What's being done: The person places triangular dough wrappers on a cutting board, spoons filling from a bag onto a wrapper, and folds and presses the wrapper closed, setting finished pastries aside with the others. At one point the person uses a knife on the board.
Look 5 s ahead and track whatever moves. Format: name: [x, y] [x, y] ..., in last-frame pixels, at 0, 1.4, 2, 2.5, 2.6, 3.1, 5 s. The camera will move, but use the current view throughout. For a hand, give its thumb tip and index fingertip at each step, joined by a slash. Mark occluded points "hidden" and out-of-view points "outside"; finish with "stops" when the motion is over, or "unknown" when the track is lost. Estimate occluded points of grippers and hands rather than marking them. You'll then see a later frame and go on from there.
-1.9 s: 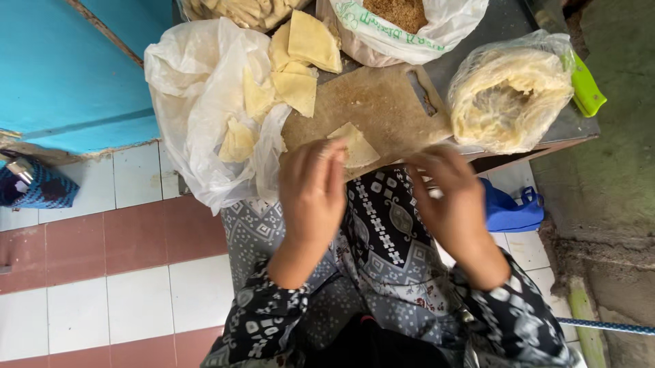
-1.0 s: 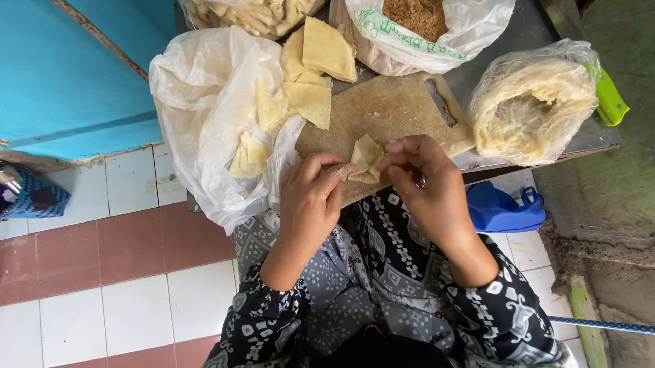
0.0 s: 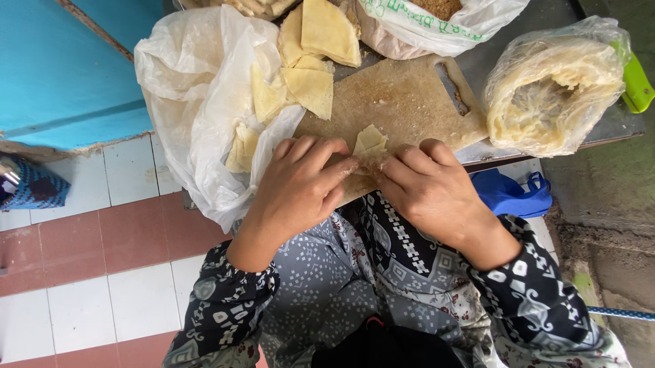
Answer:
left hand: [341, 181]/[353, 162] [359, 165]/[351, 161] [362, 171]/[361, 155] [357, 156]/[350, 141] [360, 162]/[354, 136] [358, 158]/[355, 138] [254, 94]/[227, 61]
right hand: [391, 190]/[378, 171] [377, 171]/[382, 162] [375, 169]/[377, 155] [373, 164]/[378, 149] [373, 166]/[380, 148] [369, 161]/[376, 142] outside

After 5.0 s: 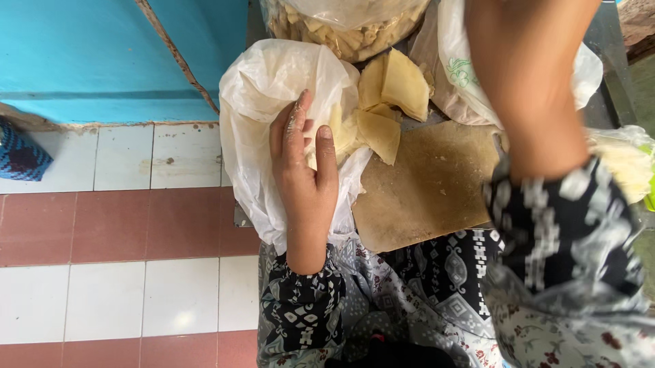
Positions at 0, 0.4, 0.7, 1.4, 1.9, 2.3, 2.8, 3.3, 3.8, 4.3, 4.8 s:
triangular dough wrapper: hidden hidden hidden [475, 115] [406, 183] [395, 178] [434, 176] [418, 192] [417, 196] [417, 201] [433, 198]
small stack of dough wrappers: [406, 84] [395, 81] [368, 89] [367, 117] [371, 121] stops
left hand: [324, 127]/[307, 92] [375, 111]/[373, 94] [374, 109]/[369, 114] [342, 121]/[340, 122] [387, 185]/[372, 176] [377, 176]/[363, 166] [421, 161]/[423, 159] [400, 194]/[395, 158] [399, 201]/[391, 194] [402, 202]/[392, 197] [398, 197]/[387, 192]
right hand: [480, 10]/outside [396, 78]/[406, 41] [393, 88]/[403, 49] [521, 84]/[556, 64] [467, 235]/[466, 206] [544, 219]/[549, 205] [517, 220]/[528, 214] [469, 208]/[452, 191] [449, 200]/[429, 170] [448, 201]/[416, 168] [509, 223]/[501, 175]

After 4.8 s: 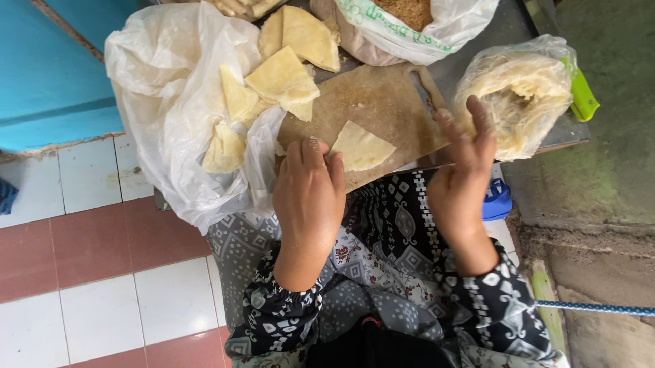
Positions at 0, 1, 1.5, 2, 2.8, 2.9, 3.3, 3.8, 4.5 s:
pale plastic spoon: hidden outside hidden hidden hidden hidden [451, 0] [390, 147] [380, 156]
left hand: [336, 155]/[323, 151] [339, 145]/[334, 142] [340, 153]/[334, 144] [336, 154]/[326, 138] [336, 158]/[325, 130] [336, 159]/[325, 129] [336, 157]/[324, 127] [341, 154]/[327, 125] [344, 155]/[328, 124]
right hand: [453, 161]/[433, 114] [508, 33]/[501, 18] unknown

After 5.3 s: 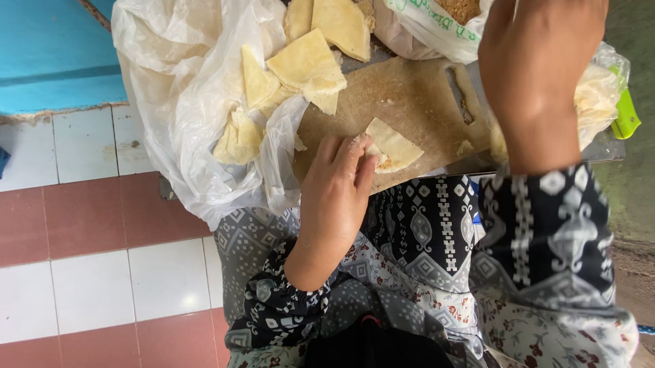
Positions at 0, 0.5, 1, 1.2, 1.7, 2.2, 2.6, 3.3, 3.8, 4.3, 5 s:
triangular dough wrapper: [392, 147] [388, 145] [381, 144] [382, 144] [383, 144] [380, 144] [378, 138] [376, 140] [376, 141] [372, 139] [376, 135]
left hand: [374, 157]/[367, 142] [372, 155]/[367, 149] [375, 158]/[379, 135] [376, 162]/[381, 142] [374, 159]/[378, 138] [366, 179]/[373, 155] [369, 170]/[370, 155] [366, 143]/[359, 138] [366, 151]/[368, 139] [365, 156]/[358, 147] [365, 149]/[369, 141]

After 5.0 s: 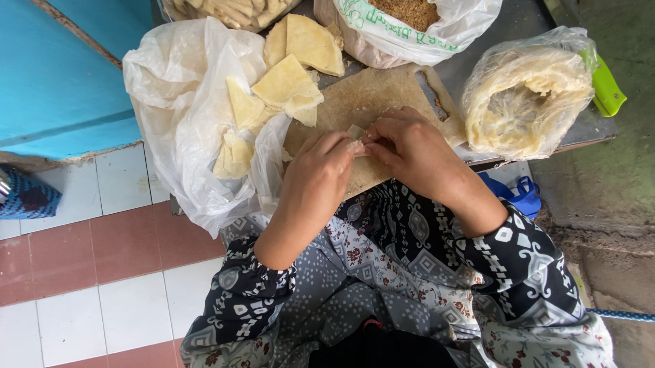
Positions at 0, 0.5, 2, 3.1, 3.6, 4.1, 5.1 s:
triangular dough wrapper: [358, 140] [363, 142] [357, 140] [352, 122] hidden hidden hidden
left hand: [353, 155]/[356, 146] [359, 155]/[355, 142] [352, 152]/[346, 137] [214, 121]/[172, 73] [212, 116]/[180, 84] [228, 111]/[194, 91] [288, 116]/[286, 93]
right hand: [369, 149]/[374, 142] [380, 157]/[378, 138] [365, 151]/[367, 120] [361, 129]/[349, 77] [314, 52]/[292, 5] [285, 32]/[279, 31] [302, 92]/[284, 47]

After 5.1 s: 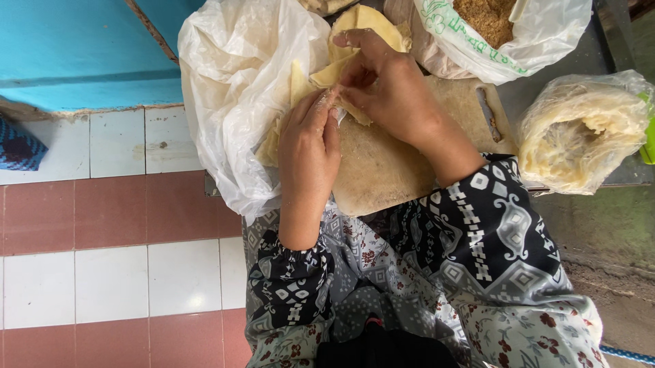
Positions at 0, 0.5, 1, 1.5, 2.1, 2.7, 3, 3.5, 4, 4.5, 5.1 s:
small stack of dough wrappers: [335, 75] [344, 93] [354, 79] [364, 66] stops
triangular dough wrapper: hidden hidden [319, 104] [378, 119] [380, 149] [385, 127] [396, 122] [355, 129] [332, 163] [433, 228] [408, 167]
triangular dough wrapper: hidden hidden hidden hidden hidden hidden hidden [429, 116] [340, 65] [351, 65] [351, 65]
left hand: [332, 111]/[335, 86] [337, 104]/[335, 96] [305, 106]/[308, 99] [360, 124]/[355, 96] [379, 135]/[374, 112] [390, 140]/[385, 131] [393, 146]/[388, 132] [311, 123]/[314, 116] [324, 164]/[296, 128] [420, 254]/[422, 235] [381, 166]/[359, 133]
right hand: [348, 88]/[343, 38] [352, 85]/[360, 32] [384, 67]/[370, 40] [383, 104]/[382, 93] [405, 137]/[404, 127] [403, 140]/[400, 135] [406, 138]/[403, 133] [469, 117]/[456, 113] [383, 98]/[381, 65] [437, 239]/[439, 222] [424, 165]/[426, 118]

